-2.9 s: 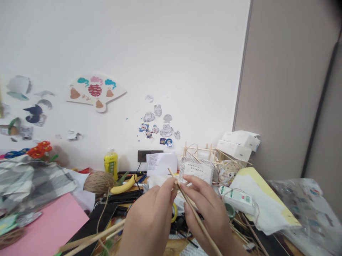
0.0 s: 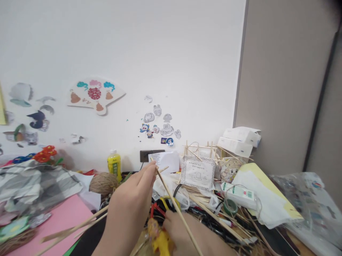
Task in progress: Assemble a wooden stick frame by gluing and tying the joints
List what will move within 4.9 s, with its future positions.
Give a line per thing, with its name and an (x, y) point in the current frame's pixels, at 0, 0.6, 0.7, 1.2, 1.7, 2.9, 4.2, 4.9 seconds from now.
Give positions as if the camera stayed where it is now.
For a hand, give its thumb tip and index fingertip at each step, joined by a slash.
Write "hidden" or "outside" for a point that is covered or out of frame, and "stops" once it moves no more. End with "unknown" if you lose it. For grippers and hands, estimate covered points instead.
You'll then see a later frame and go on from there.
crossed wooden stick frame: (159, 174) (162, 175) (163, 176) (171, 182) (173, 184) (172, 182) (170, 181) (172, 184)
yellow hot glue gun: (160, 239) (211, 173) (215, 174) (208, 182) (209, 184) (222, 180) hidden hidden
left hand: (152, 178)/(156, 168) (155, 181)/(161, 169) (158, 180)/(162, 170) (164, 186)/(169, 175) (165, 187)/(170, 175) (164, 187)/(169, 176) (164, 183)/(169, 172) (166, 183)/(171, 176)
right hand: (163, 243)/(161, 236) (204, 174)/(201, 181) (209, 173)/(199, 178) (201, 186)/(195, 184) (200, 187)/(199, 190) (212, 184)/(214, 187) (179, 213)/(169, 189) (181, 215)/(168, 193)

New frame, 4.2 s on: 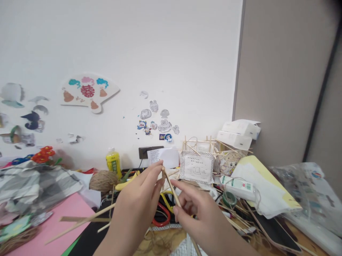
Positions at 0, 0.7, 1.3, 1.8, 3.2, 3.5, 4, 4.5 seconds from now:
left hand: (160, 179)/(164, 168) (161, 179)/(166, 172) (159, 183)/(169, 171) (159, 184)/(170, 171) (152, 191)/(168, 173) (154, 186)/(168, 171) (155, 188)/(165, 171) (154, 191)/(163, 172)
right hand: (174, 209)/(165, 185) (177, 210)/(164, 189) (178, 213)/(163, 197) (182, 217)/(167, 192) (187, 222)/(169, 192) (186, 218)/(167, 187) (187, 221)/(169, 188) (186, 221)/(167, 192)

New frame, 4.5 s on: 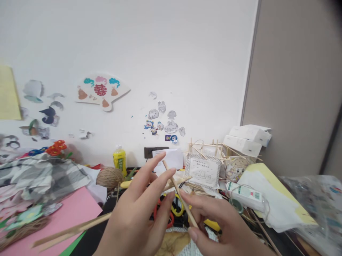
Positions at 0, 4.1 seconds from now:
left hand: (164, 193)/(174, 174) (158, 205)/(174, 204)
right hand: (195, 226)/(180, 194) (195, 241)/(176, 207)

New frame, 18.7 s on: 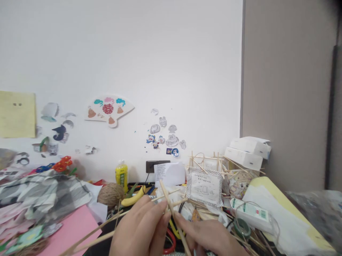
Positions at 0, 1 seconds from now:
crossed wooden stick frame: (168, 202) (177, 192)
left hand: (160, 212)/(170, 207) (171, 197)/(168, 204)
right hand: (174, 251)/(162, 220) (192, 221)/(180, 195)

